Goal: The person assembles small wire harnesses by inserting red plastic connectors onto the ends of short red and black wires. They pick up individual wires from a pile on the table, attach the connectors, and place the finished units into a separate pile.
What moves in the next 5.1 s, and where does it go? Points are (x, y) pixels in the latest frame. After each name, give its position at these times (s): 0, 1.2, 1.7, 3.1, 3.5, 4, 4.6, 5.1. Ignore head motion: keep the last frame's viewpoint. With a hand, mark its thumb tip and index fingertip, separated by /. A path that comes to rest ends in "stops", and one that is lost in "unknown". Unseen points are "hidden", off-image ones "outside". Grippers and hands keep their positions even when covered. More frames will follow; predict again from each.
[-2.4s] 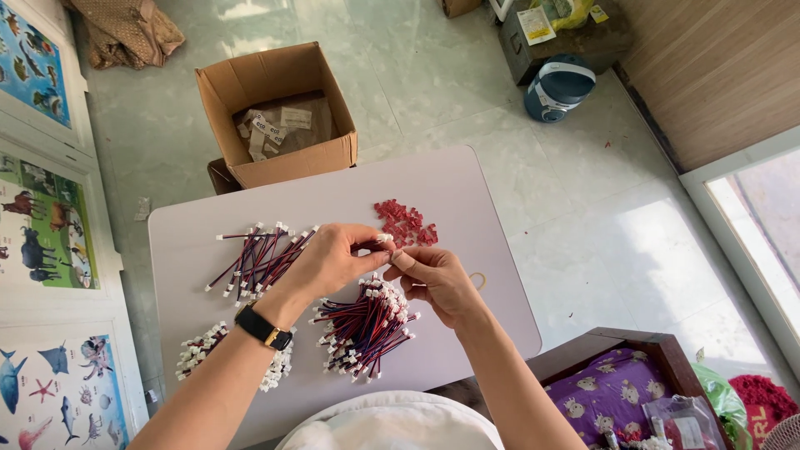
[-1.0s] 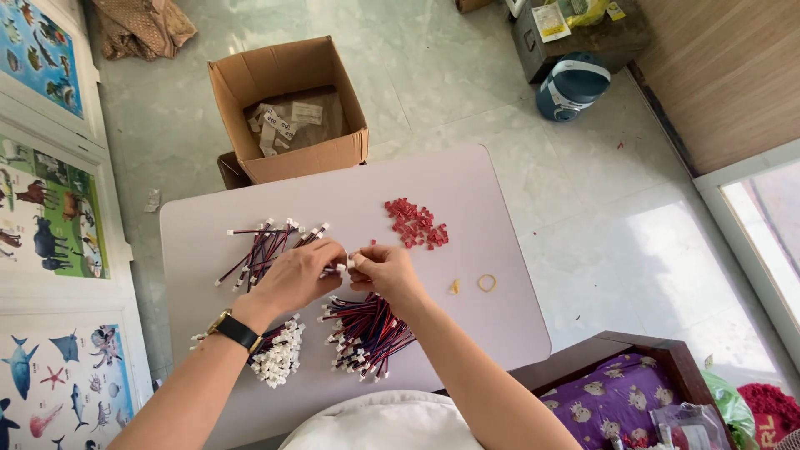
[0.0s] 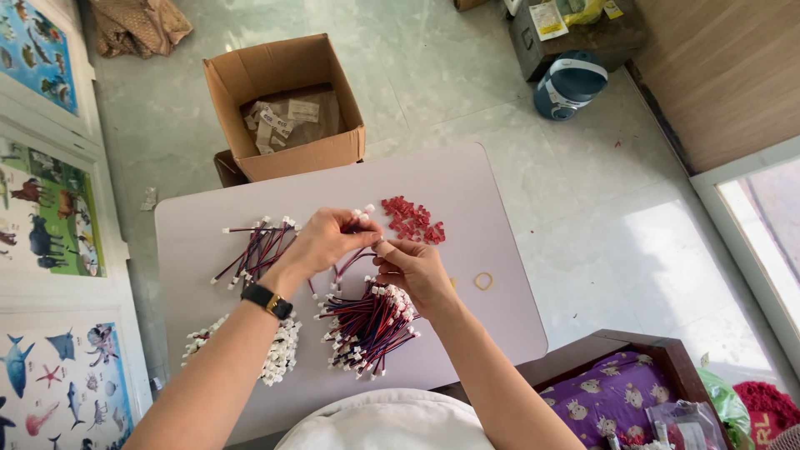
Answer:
bunch of red and black wires with white plugs: (358, 221) (352, 254) (363, 282) (376, 205) (330, 184) (392, 248) (370, 245) (369, 257)
short red and black wire: (350, 261) (374, 257) hidden hidden hidden hidden hidden hidden
short red and black wire: hidden hidden hidden (441, 252) (398, 248) (412, 254) (403, 250) (393, 253)
left hand: (382, 241)/(381, 237) (377, 266)/(363, 270) (377, 296)/(381, 295) (386, 218)/(380, 217) (375, 191)/(376, 184) (401, 262)/(401, 263) (402, 252)/(404, 250) (396, 264)/(395, 259)
right hand: (381, 246)/(378, 247) (381, 253)/(377, 260) (363, 253)/(358, 241) (470, 257)/(462, 260) (437, 248)/(432, 267) (421, 242)/(414, 261) (408, 244)/(403, 250) (405, 248)/(399, 252)

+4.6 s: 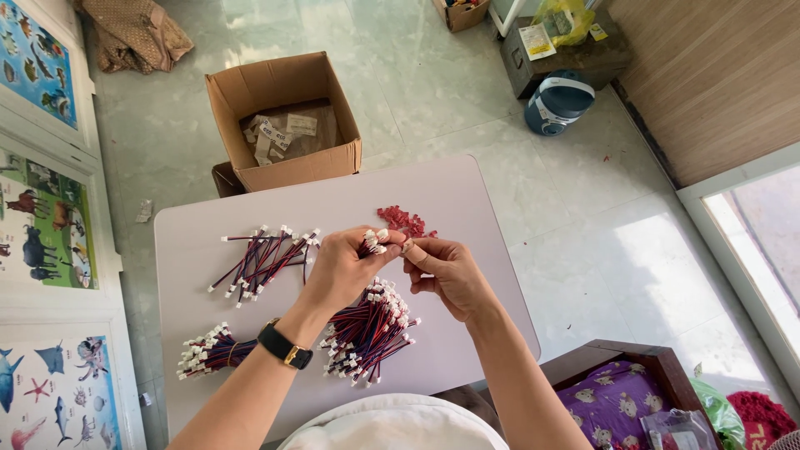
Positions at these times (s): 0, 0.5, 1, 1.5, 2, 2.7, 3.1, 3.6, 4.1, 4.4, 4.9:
bunch of red and black wires with white plugs: (371, 244) (370, 255) (328, 268) (350, 280) (387, 217) (385, 246) (380, 251) (379, 269) (305, 258) (375, 282) (389, 212)
short red and black wire: (305, 261) (305, 261) (334, 283) (378, 274) (404, 281) (408, 251) (405, 256) (399, 265) hidden hidden hidden
left hand: (402, 250)/(404, 249) (397, 262)/(395, 257) (331, 274)/(319, 283) (353, 293)/(343, 299) (390, 232)/(381, 225) (402, 251)/(403, 245) (392, 265)/(401, 250) (388, 273)/(403, 265) (309, 267)/(301, 271) (362, 283)/(357, 281) (394, 221)/(384, 225)
right hand: (407, 243)/(402, 249) (405, 248)/(398, 252) (414, 250)/(410, 250) (399, 256)/(400, 247) (425, 270)/(422, 268) (406, 246)/(403, 249) (407, 251)/(406, 247) (405, 258)/(399, 260) (415, 252)/(410, 248) (398, 264)/(394, 267) (427, 269)/(419, 265)

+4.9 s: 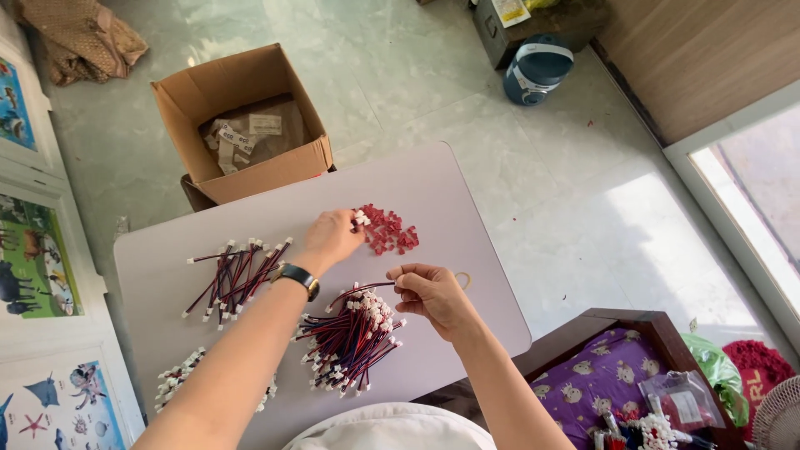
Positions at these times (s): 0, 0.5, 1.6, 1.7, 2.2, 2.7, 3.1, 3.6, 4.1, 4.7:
bunch of red and black wires with white plugs: (359, 220) (330, 237) (319, 251) (326, 260) (324, 271) (256, 264) (295, 288) (317, 280) stops
short red and black wire: (360, 288) (348, 258) (347, 267) (350, 268) (356, 268) hidden hidden hidden hidden hidden
short red and black wire: hidden hidden hidden hidden hidden (274, 286) (316, 293) (347, 301) (348, 290) (347, 281)
left hand: (365, 229)/(355, 234) (360, 244)/(348, 256) (345, 268)/(320, 279) (350, 273)/(327, 281) (358, 273)/(348, 281) (272, 279)/(261, 273) (305, 297)/(292, 304) (320, 290)/(319, 287) (342, 289)/(346, 275) (333, 288)/(339, 277)
right hand: (397, 281)/(390, 276) (360, 248)/(360, 246) (359, 261)/(357, 253) (358, 261)/(365, 241) (365, 261)/(361, 265) (386, 255)/(382, 254) (324, 283)/(328, 277) (361, 288)/(361, 294) (358, 277)/(354, 279) (355, 267)/(358, 269)

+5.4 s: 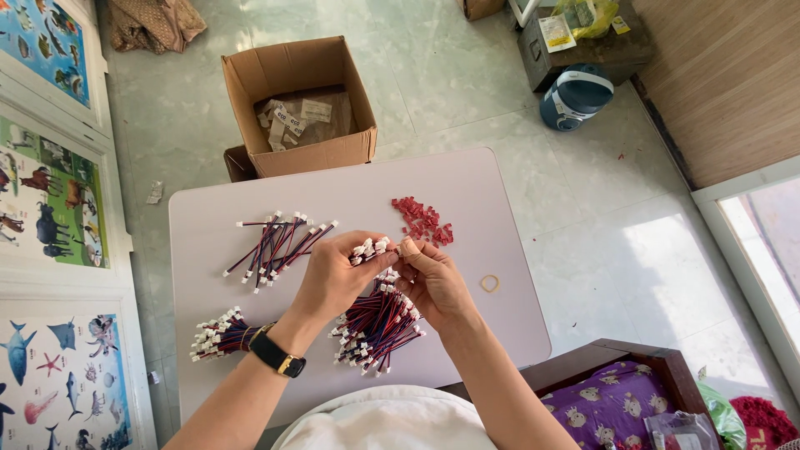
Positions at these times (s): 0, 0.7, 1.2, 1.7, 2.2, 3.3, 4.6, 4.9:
bunch of red and black wires with white plugs: (368, 251) (371, 257) (283, 233) (359, 251) (403, 213) (382, 241) (304, 229) (378, 250)
short red and black wire: hidden hidden hidden (358, 279) (401, 259) (414, 250) hidden hidden
left hand: (395, 258)/(394, 250) (392, 256)/(397, 250) (290, 244)/(283, 244) (372, 263)/(354, 265) (404, 225)/(399, 221) (414, 251)/(415, 252) (305, 239)/(301, 235) (380, 272)/(370, 271)
right hand: (408, 240)/(404, 252) (406, 238)/(400, 250) (422, 246)/(414, 245) (384, 256)/(383, 256) (436, 256)/(432, 255) (424, 247)/(416, 252) (421, 256)/(415, 254) (399, 274)/(394, 275)

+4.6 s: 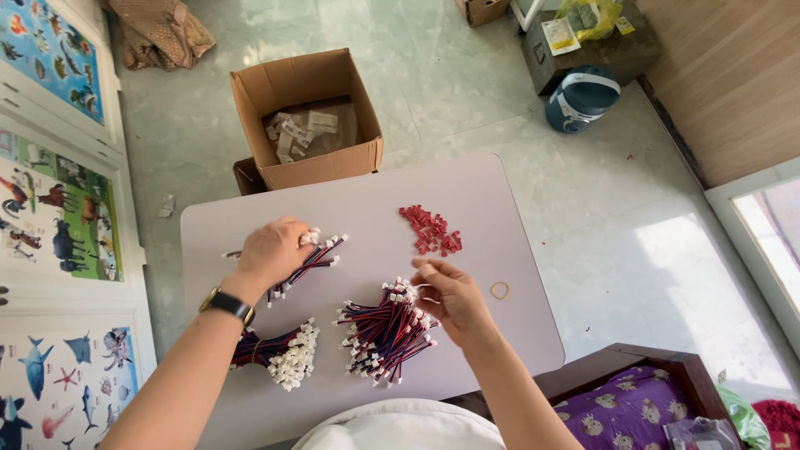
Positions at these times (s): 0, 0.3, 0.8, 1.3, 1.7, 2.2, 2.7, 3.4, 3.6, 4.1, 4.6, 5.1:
bunch of red and black wires with white plugs: (308, 239) (380, 259) (386, 209) (402, 221) (397, 249) (390, 257) (394, 262) (300, 236) (305, 261) (360, 225) (379, 220) (390, 247)
short red and black wire: hidden (361, 295) (406, 285) (397, 282) (409, 272) (411, 267) (413, 267) hidden hidden hidden hidden hidden
short red and black wire: hidden hidden hidden hidden hidden hidden hidden hidden hidden (368, 300) (383, 284) (397, 276)
left hand: (309, 249)/(304, 244) (383, 281)/(373, 280) (388, 224)/(384, 218) (409, 238)/(397, 237) (417, 259)/(416, 249) (401, 267)/(409, 265) (407, 271)/(410, 262) (317, 242)/(315, 244) (305, 270)/(295, 274) (363, 239)/(351, 238) (389, 236)/(382, 233) (413, 264)/(409, 258)
right hand: (423, 264)/(417, 263) (401, 283)/(397, 283) (434, 292)/(428, 284) (432, 269)/(425, 270) (425, 258)/(417, 258) (416, 264)/(413, 267) (418, 263)/(413, 265) (435, 249)/(433, 244) (427, 259)/(423, 256) (401, 281)/(396, 282) (423, 266)/(412, 266) (418, 264)/(412, 265)

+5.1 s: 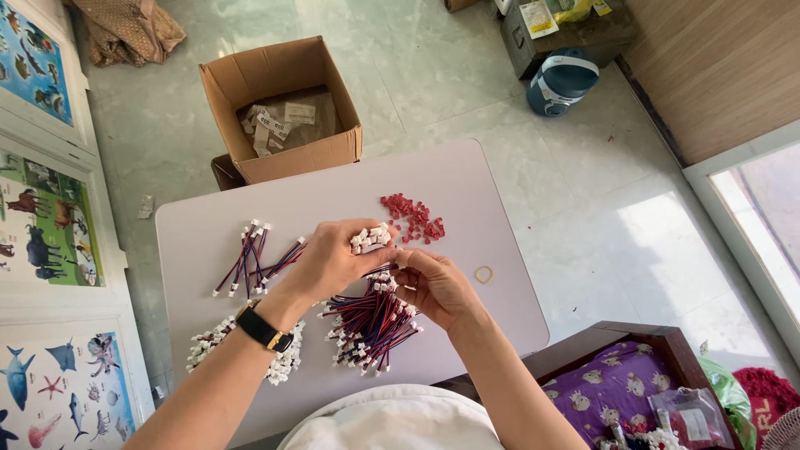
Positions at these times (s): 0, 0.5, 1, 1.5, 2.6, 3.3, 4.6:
bunch of red and black wires with white plugs: (369, 239) (372, 238) (368, 251) (366, 254) (306, 244) (371, 224) (374, 250)
short red and black wire: hidden hidden hidden hidden hidden (376, 292) (397, 258)
left hand: (393, 255)/(389, 248) (384, 251)/(386, 248) (384, 258)/(387, 251) (388, 270)/(383, 261) (305, 256)/(294, 260) (367, 231)/(360, 231) (397, 263)/(393, 264)
right hand: (400, 255)/(394, 256) (396, 254)/(393, 254) (394, 260)/(399, 237) (399, 255)/(392, 263) (406, 253)/(401, 253) (395, 276)/(396, 274) (406, 254)/(400, 257)

